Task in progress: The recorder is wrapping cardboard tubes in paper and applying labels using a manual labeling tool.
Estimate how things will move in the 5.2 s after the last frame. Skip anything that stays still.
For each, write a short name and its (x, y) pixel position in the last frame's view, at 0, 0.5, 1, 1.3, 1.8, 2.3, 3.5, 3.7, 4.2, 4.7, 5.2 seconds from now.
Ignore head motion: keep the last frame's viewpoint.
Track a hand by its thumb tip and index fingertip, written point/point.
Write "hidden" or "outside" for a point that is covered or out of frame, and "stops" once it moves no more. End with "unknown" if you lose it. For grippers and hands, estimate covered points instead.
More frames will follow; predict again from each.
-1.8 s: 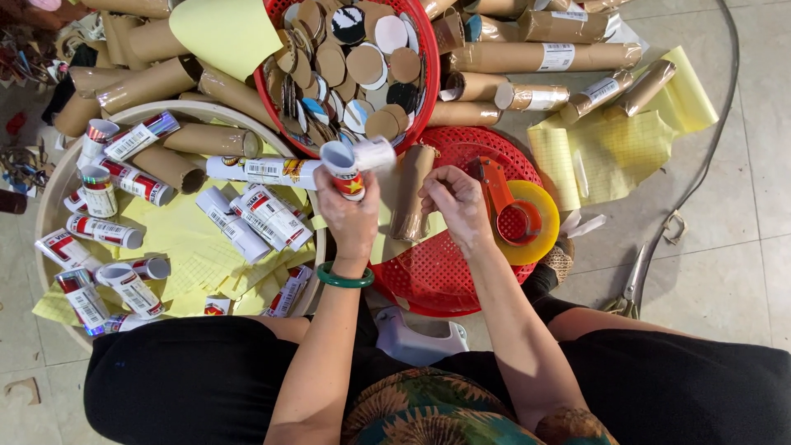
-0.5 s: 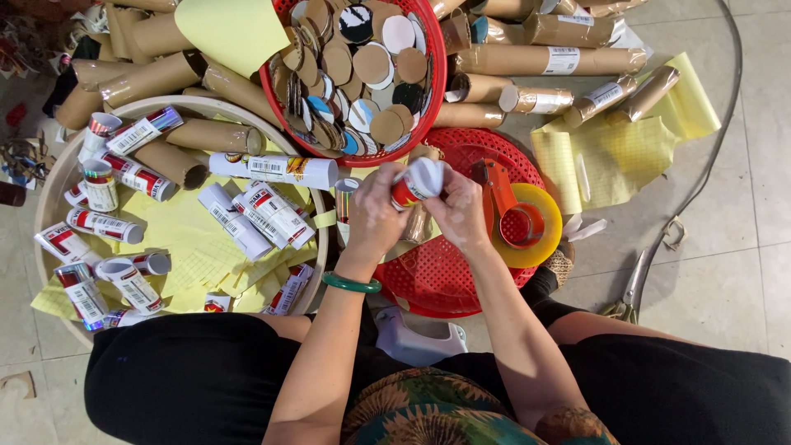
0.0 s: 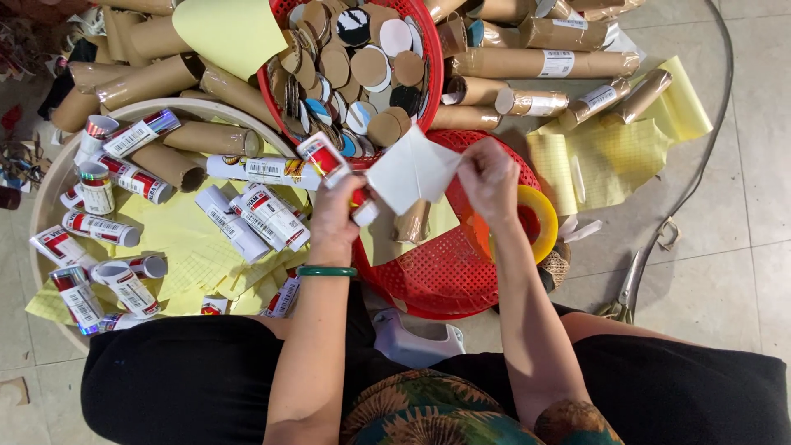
brown cardboard tube with taped end: (413, 218) (413, 218) (413, 218) (413, 218) (413, 218) (442, 183) (392, 206) (393, 205) (449, 224) stops
red and white sticker roll with yellow star: (336, 177) (330, 172) (332, 168) (364, 181) (407, 205) (396, 215) (377, 195) (385, 194) (352, 193) (437, 170) (462, 189)
white shipping label with QR code: (413, 171) (423, 177) (432, 184) (428, 191) (431, 192) (437, 183) (400, 204) (406, 205) (436, 196) hidden hidden
yellow paper sheet: (393, 235) (393, 235) (393, 235) (393, 235) (393, 235) (393, 235) (428, 188) (465, 161) (528, 112) (449, 167) (458, 161)
curled white backing strip: hidden (548, 149) (594, 169) stops
left hand: (363, 177)/(357, 173) (361, 171)/(339, 159) (366, 172)/(349, 167) (389, 192)/(372, 180) (425, 229)/(396, 208) (412, 220)/(407, 202) (404, 215)/(385, 198) (407, 215)/(390, 198) (367, 182)/(353, 174) (438, 189)/(427, 158) (459, 205)/(450, 180)
right hand: (467, 160)/(463, 161) (472, 148)/(462, 151) (443, 183)/(448, 176) (434, 195)/(442, 185) (436, 196)/(448, 186) (435, 181)/(438, 164) (435, 187)/(444, 169) (504, 161)/(503, 157) (571, 145)/(567, 144) (490, 177)/(501, 160) (498, 216)/(488, 200)

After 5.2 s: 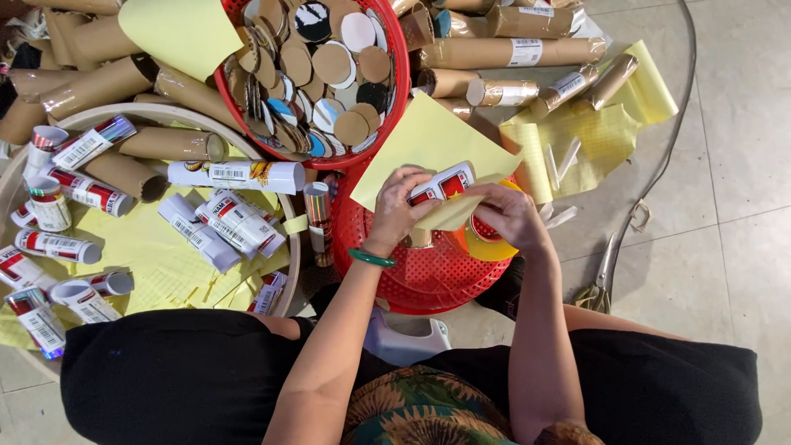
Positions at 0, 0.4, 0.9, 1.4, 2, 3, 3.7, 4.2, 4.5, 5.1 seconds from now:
brown cardboard tube with taped end: (421, 235) (421, 235) (421, 235) (421, 235) (421, 235) (421, 235) (421, 235) (396, 212) (449, 192) (429, 179)
yellow paper sheet: (433, 161) (446, 166) (450, 177) (428, 158) (364, 160) (393, 201) (354, 201) (343, 167) (344, 176) (350, 243)
left hand: (438, 202)/(428, 177) (447, 210)/(447, 184) (434, 180)/(436, 160) (430, 187)/(435, 174) (377, 160)/(370, 149) (404, 209)/(405, 185) (375, 186)/(364, 174) (355, 168)/(338, 150) (368, 185)/(353, 149) (404, 222)/(354, 149)
right hand: (478, 212)/(467, 196) (472, 199)/(477, 190) (447, 227)/(451, 191) (435, 203)/(440, 177) (402, 226)/(407, 176) (438, 212)/(428, 189) (408, 183)/(445, 161) (382, 206)/(407, 145) (421, 193)/(413, 133) (396, 217)/(380, 186)

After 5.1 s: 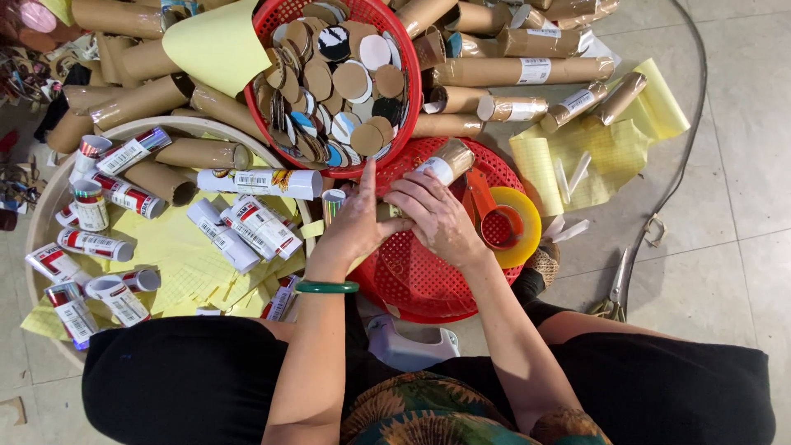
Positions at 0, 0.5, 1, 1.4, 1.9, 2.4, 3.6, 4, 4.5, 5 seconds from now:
brown cardboard tube with taped end: (433, 177) (416, 188) (417, 191) (406, 197) (411, 192) (409, 194) (415, 189) stops
yellow paper sheet: (362, 247) (416, 170) (419, 177) (405, 167) (414, 179) (408, 187) (418, 183) (418, 183) (418, 183) hidden
cardboard disc with blue printed side: hidden hidden hidden hidden hidden hidden (378, 137) (421, 172) (410, 156) (412, 182)
left hand: (413, 227)/(367, 159) (392, 184)/(391, 141) (418, 180)/(428, 145) (390, 174)/(399, 140) (384, 176)/(409, 151) (407, 181)/(411, 163) (371, 147)/(368, 146) (410, 192)/(407, 186) (404, 167)/(403, 156) (392, 162)/(389, 172)
right hand: (405, 221)/(390, 192) (398, 216)/(413, 170) (407, 220)/(420, 167) (420, 184)/(426, 165) (420, 177)/(421, 158) (424, 202)/(420, 191) (463, 188)/(466, 176) (461, 220)/(484, 194) (456, 231)/(485, 190) (456, 233)/(485, 187)

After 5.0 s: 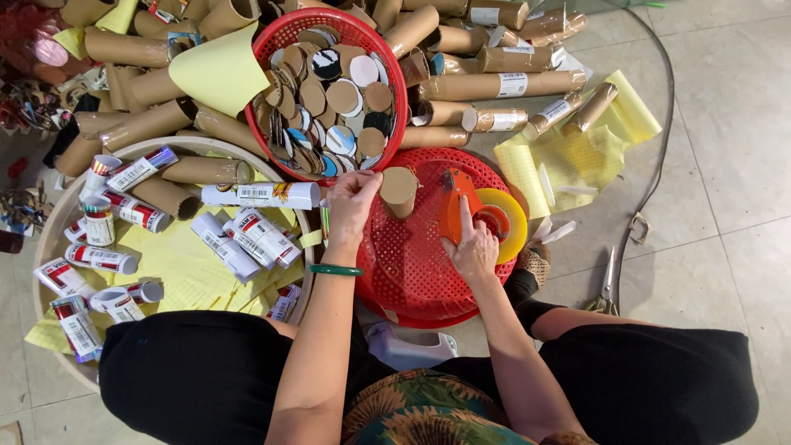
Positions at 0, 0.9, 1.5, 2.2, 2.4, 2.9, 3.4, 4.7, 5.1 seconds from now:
brown cardboard tube with taped end: (398, 194) (398, 194) (398, 194) (398, 194) (398, 194) (413, 196) (400, 194) hidden (379, 200)
cardboard disc with blue printed side: (398, 185) (398, 185) (398, 185) (398, 185) (398, 185) (413, 190) (400, 188) hidden (380, 191)
orange tape dispenser with yellowish tape roll: (482, 218) (481, 210) (476, 240) (496, 265) (483, 263) (473, 248) (469, 228) (451, 242) (472, 235)
left hand: (377, 175)/(375, 184) (374, 171)/(375, 184) (382, 159)/(398, 160) (345, 150)/(349, 154) (351, 162)/(348, 168) (438, 213)/(406, 169) (407, 214)/(401, 166) (396, 189)/(408, 196) (346, 147)/(351, 157)
right hand: (442, 242)/(467, 196) (455, 236)/(482, 189) (497, 297)/(486, 221) (519, 294)/(499, 238) (488, 278)/(486, 234) (463, 258)/(474, 216) (465, 247)/(486, 203) (475, 279)/(465, 216) (502, 266)/(487, 211)

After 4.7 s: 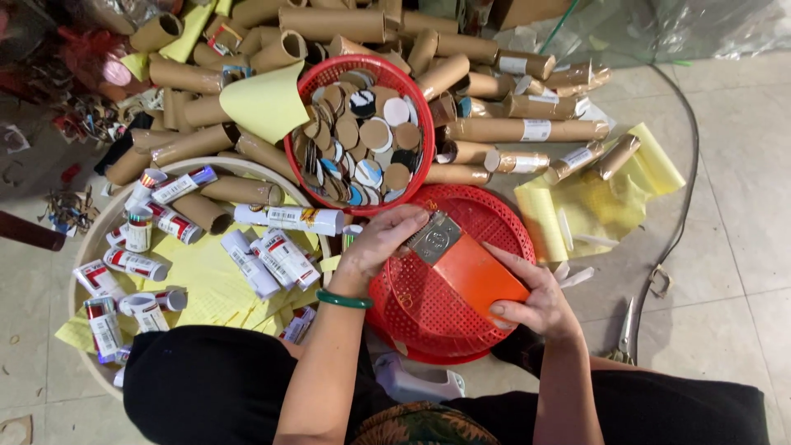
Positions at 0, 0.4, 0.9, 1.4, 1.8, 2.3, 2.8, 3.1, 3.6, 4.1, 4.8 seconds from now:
brown cardboard tube with taped end: hidden (401, 223) (401, 223) (418, 225) (394, 211) (403, 241) (405, 239) (399, 243) (400, 231) (393, 230) (422, 186)
white shipping label with QR code: hidden hidden hidden hidden hidden (407, 250) (407, 247) (396, 247) (393, 230) (385, 225) (421, 183)
cardboard disc with blue printed side: hidden (402, 215) (402, 215) (421, 221) (396, 206) hidden hidden hidden hidden hidden hidden
orange tape dispenser with yellowish tape roll: (470, 269) (491, 264) (463, 264) (466, 267) (474, 253) (477, 256) (468, 265) stops
left hand: (420, 214)/(431, 221) (376, 171)/(380, 181) (380, 213)/(379, 214) (432, 220)/(417, 200) (404, 205)/(391, 187) (386, 211)/(388, 188) (397, 211)/(363, 182) (376, 194)/(381, 190) (390, 200)/(398, 192) (377, 203)/(395, 190) (404, 210)/(409, 209)
right hand: (492, 307)/(485, 245) (519, 296)/(507, 242) (460, 280)/(466, 238) (459, 295)/(456, 261) (428, 290)/(436, 236) (445, 251)/(445, 238) (411, 281)/(434, 239) (406, 282)/(431, 237) (416, 272)/(431, 241) (439, 246)/(421, 244) (459, 231)/(456, 219)

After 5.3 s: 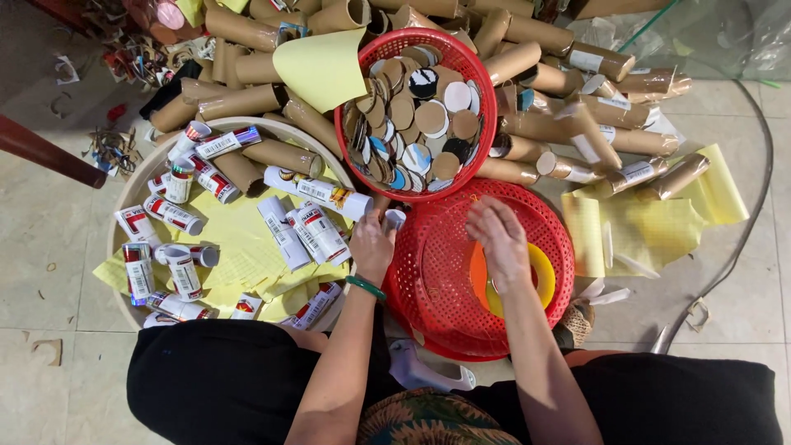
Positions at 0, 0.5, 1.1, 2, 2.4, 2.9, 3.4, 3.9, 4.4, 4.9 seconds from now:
red and white sticker roll with lettering: (324, 232) (324, 232) (352, 209) (420, 242) (419, 233) (434, 215) (383, 221) (392, 222) (469, 214) (493, 244)
white barcode label: (324, 235) (324, 235) (351, 207) (420, 238) (419, 230) (432, 223) (459, 229) (444, 227) (438, 249) (431, 271)
left hand: (392, 228)/(378, 212) (387, 213)/(381, 212) (363, 211)/(337, 189) (427, 252)/(432, 234) (436, 240)/(424, 213) (435, 237)/(416, 202) (403, 225)/(387, 207) (387, 210)/(391, 208) (464, 215)/(466, 211) (484, 246)/(479, 240)
right hand: (488, 210)/(486, 196) (463, 217)/(458, 206) (440, 220)/(437, 206) (488, 213)/(494, 214) (504, 193)/(514, 180) (434, 234)/(440, 228) (470, 221)/(471, 212) (453, 225)/(459, 207) (516, 211)/(523, 201) (502, 214)/(495, 181)

